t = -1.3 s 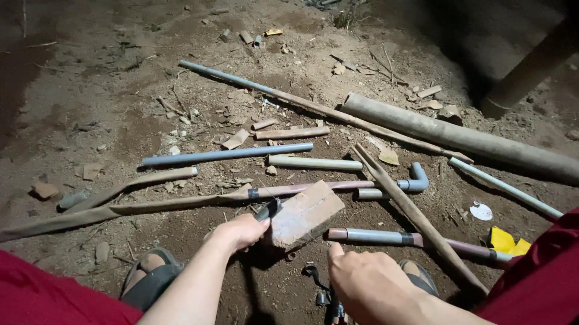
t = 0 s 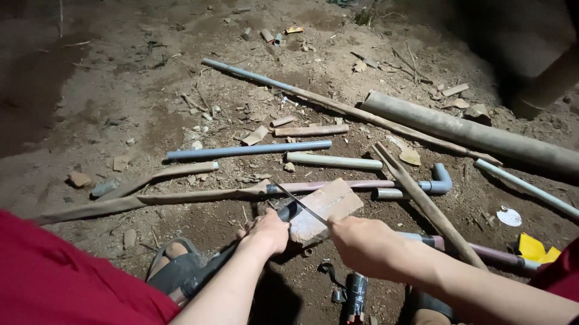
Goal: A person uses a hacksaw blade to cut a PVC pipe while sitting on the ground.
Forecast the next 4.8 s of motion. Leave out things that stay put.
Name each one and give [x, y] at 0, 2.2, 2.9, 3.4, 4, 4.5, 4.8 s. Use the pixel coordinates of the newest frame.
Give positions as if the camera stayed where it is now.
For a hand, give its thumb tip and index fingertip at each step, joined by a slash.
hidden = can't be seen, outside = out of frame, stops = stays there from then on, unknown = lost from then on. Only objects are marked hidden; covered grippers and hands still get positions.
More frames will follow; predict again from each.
hacksaw blade: [302, 205] [293, 200] [292, 199] [288, 196] [287, 196] [288, 196] [282, 192]
right hand: [340, 237]/[343, 239] [338, 223]/[356, 218] [351, 232]/[341, 215] [341, 222]/[346, 215] [339, 223]/[340, 220] [342, 222]/[341, 216] [336, 220]/[339, 213]

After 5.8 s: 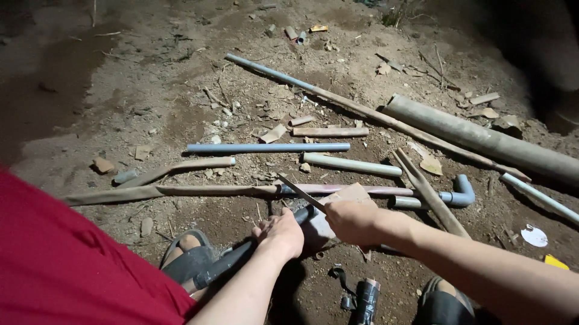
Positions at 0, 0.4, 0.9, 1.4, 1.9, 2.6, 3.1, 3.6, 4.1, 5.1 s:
right hand: [358, 231]/[346, 215] [353, 231]/[344, 212] [363, 225]/[347, 215] [352, 221]/[362, 221] [364, 228]/[364, 224] [348, 235]/[353, 230] [354, 233]/[369, 229] [351, 239]/[354, 218] [358, 240]/[364, 232] [353, 229]/[369, 229]

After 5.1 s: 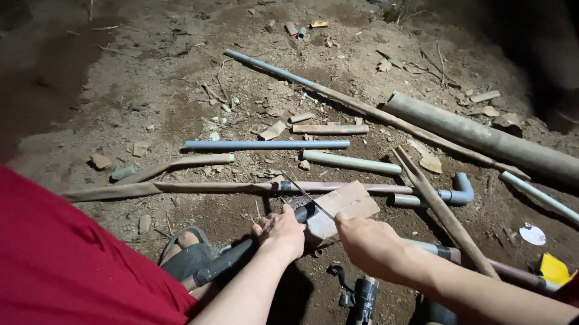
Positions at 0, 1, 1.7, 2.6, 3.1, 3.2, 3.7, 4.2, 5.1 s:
hacksaw blade: [309, 198] [309, 197] [301, 190] [300, 192] [304, 193] [306, 196] [309, 197] [321, 211] [317, 205]
left hand: [297, 231]/[287, 219] [299, 226]/[286, 216] [285, 243]/[284, 221] [293, 232]/[284, 221] [297, 231]/[286, 220] [300, 230]/[289, 221] [301, 230]/[289, 220] [296, 233]/[285, 221] [293, 232]/[287, 220]
right hand: [352, 226]/[368, 227] [350, 238]/[355, 233] [346, 223]/[348, 210] [348, 230]/[356, 218] [355, 230]/[357, 214] [349, 225]/[362, 216] [354, 233]/[354, 214] [363, 247]/[375, 234] [350, 237]/[356, 239]

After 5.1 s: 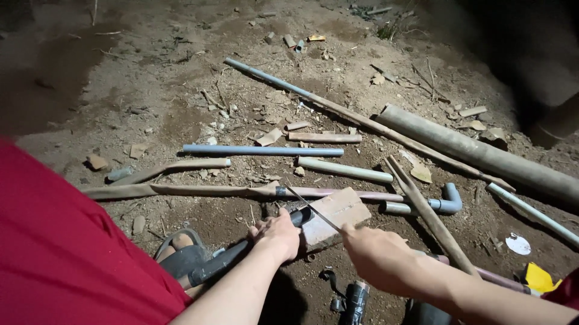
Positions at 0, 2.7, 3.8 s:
hacksaw blade: [315, 210] [303, 201] [309, 206]
right hand: [347, 242]/[353, 244] [349, 220]/[364, 222] [352, 236]/[374, 235]

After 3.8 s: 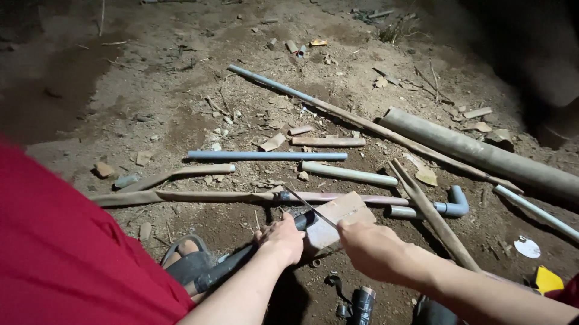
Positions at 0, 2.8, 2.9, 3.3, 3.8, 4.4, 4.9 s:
hacksaw blade: [311, 207] hidden hidden [331, 214] [329, 217] [328, 218] [316, 209]
left hand: [301, 235]/[287, 227] [291, 239]/[285, 227] [298, 232]/[286, 224] [295, 236]/[281, 224] [288, 247]/[279, 221] [287, 250]/[280, 215] [288, 248]/[282, 216]
right hand: [355, 236]/[377, 235] [431, 145]/[413, 149] [377, 210]/[372, 224] [375, 266]/[360, 224] [384, 265]/[358, 233] [382, 255]/[355, 240] [356, 238]/[347, 236]

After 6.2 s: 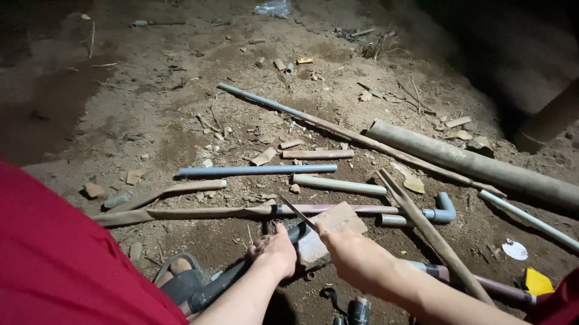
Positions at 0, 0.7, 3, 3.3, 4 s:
right hand: [329, 247]/[324, 229] [341, 260]/[323, 229] [332, 248]/[337, 239] [342, 258]/[334, 246] [326, 228]/[328, 229]

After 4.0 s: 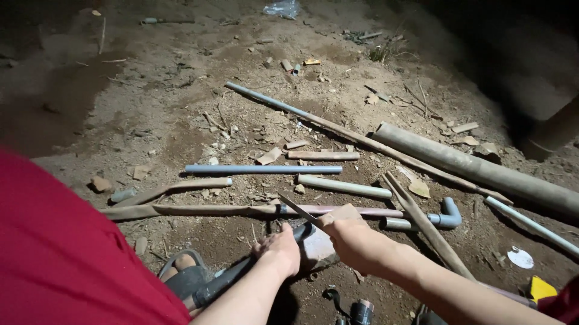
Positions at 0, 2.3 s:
right hand: [334, 228]/[335, 229] [362, 252]/[347, 223]

